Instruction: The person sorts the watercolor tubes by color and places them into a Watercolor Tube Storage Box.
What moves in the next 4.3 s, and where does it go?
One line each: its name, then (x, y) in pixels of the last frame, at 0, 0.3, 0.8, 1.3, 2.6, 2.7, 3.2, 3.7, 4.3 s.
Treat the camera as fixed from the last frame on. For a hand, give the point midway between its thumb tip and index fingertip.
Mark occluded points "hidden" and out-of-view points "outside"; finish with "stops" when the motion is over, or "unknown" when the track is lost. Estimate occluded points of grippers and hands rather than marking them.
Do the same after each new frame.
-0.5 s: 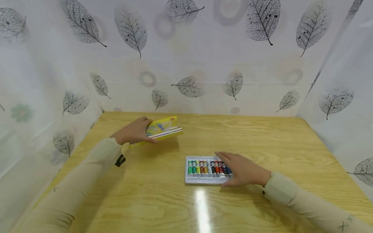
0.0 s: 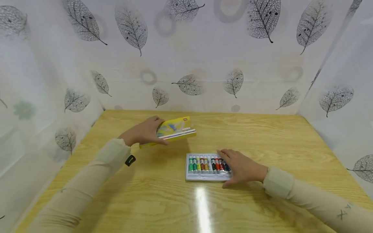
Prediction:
yellow watercolor box: (167, 131) (173, 132) (174, 132) (175, 128) (180, 129) stops
white tray of watercolor tubes: (214, 167) (214, 167) (214, 165) (223, 157) (242, 129) (241, 128) (240, 128) (237, 130) (236, 131)
left hand: (167, 133) (172, 133) (173, 133) (174, 129) (177, 130) stops
right hand: (219, 168) (219, 168) (219, 166) (230, 157) (250, 131) (249, 131) (248, 130) (244, 133) (243, 134)

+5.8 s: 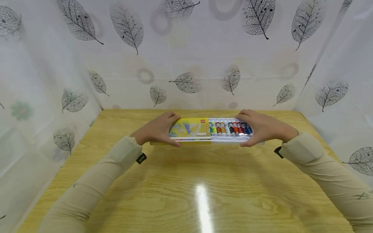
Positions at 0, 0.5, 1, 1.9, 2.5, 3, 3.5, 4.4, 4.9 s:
yellow watercolor box: (182, 131) (187, 132) (188, 132) (185, 131) (191, 132) (192, 132) (193, 132) (195, 133) (187, 124)
white tray of watercolor tubes: (230, 130) (227, 131) (221, 131) (218, 130) (222, 131) (223, 131) (224, 132) hidden hidden
left hand: (181, 132) (186, 133) (188, 133) (184, 133) (190, 134) (191, 134) (191, 135) (193, 136) (183, 125)
right hand: (237, 132) (233, 133) (228, 133) (235, 131) (227, 134) (223, 134) (225, 132) (223, 134) (228, 131)

